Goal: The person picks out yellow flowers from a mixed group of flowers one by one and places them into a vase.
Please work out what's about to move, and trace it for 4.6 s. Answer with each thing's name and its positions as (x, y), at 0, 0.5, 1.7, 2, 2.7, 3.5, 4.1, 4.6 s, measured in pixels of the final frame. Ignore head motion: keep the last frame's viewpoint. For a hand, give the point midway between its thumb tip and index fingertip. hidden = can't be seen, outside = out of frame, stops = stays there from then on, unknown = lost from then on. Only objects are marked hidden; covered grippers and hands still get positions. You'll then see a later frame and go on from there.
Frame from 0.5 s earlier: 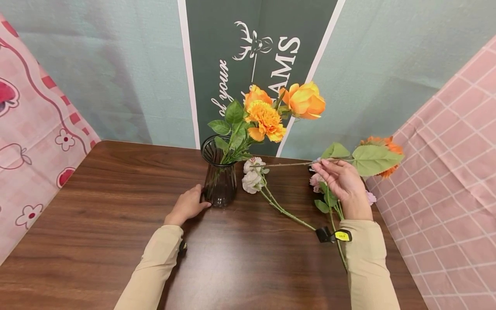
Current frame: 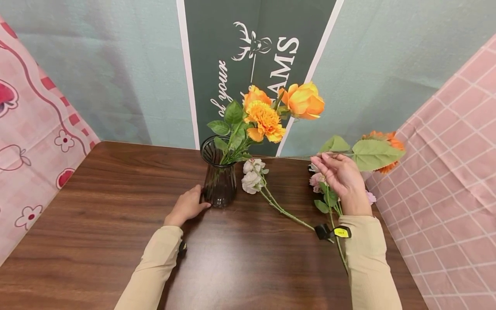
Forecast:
dark orange sunflower with large leaves: (370, 154) (368, 148) (364, 130) (361, 126) (353, 123) (344, 120) (337, 119) (332, 118)
right hand: (330, 155) (327, 150) (314, 141) (308, 140) (297, 140) (287, 141) (282, 141) (277, 139)

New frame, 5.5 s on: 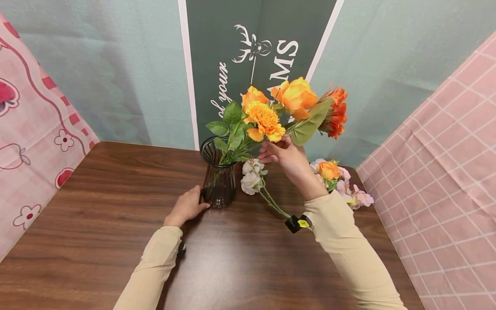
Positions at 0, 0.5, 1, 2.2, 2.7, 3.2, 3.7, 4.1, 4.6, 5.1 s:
dark orange sunflower with large leaves: (322, 118) (316, 118) (311, 117) (297, 115) (292, 116) stops
right hand: (269, 143) (263, 145) (259, 147) (253, 148) (250, 156) (252, 158) (265, 159) (280, 160) (301, 170) (323, 182)

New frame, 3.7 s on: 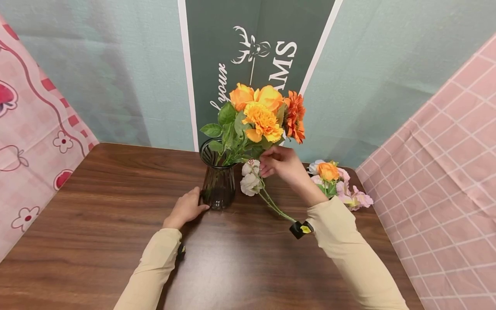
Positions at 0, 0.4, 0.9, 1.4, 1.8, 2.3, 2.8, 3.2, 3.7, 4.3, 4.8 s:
right hand: (265, 159) (280, 160) (300, 170) (323, 182) (334, 198) (340, 218) (338, 224) stops

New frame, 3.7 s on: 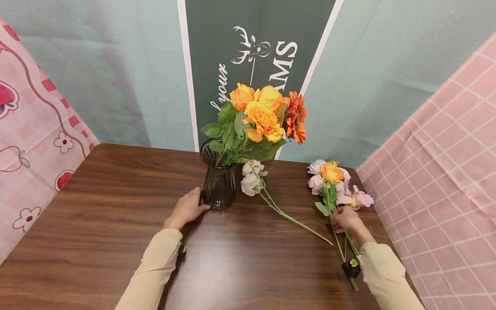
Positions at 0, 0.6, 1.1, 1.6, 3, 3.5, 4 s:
yellow-orange rose with long green stem: (329, 191) (331, 191) (331, 190) (331, 186) (331, 178) stops
right hand: (340, 225) (341, 224) (340, 222) (340, 217) (325, 203) (320, 200) (314, 196)

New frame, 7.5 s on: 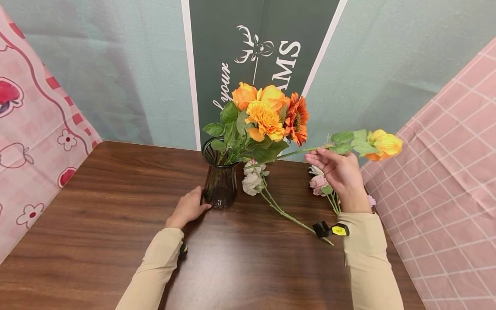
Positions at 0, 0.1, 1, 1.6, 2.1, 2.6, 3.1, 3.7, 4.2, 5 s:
yellow-orange rose with long green stem: (351, 144) (352, 143) (351, 136) (350, 129) (347, 123) (339, 119) (327, 119) (318, 119) (312, 119) (301, 120)
right hand: (325, 150) (325, 148) (322, 139) (313, 135) (307, 131) (298, 132) (290, 129) (280, 134) (274, 138) (259, 150)

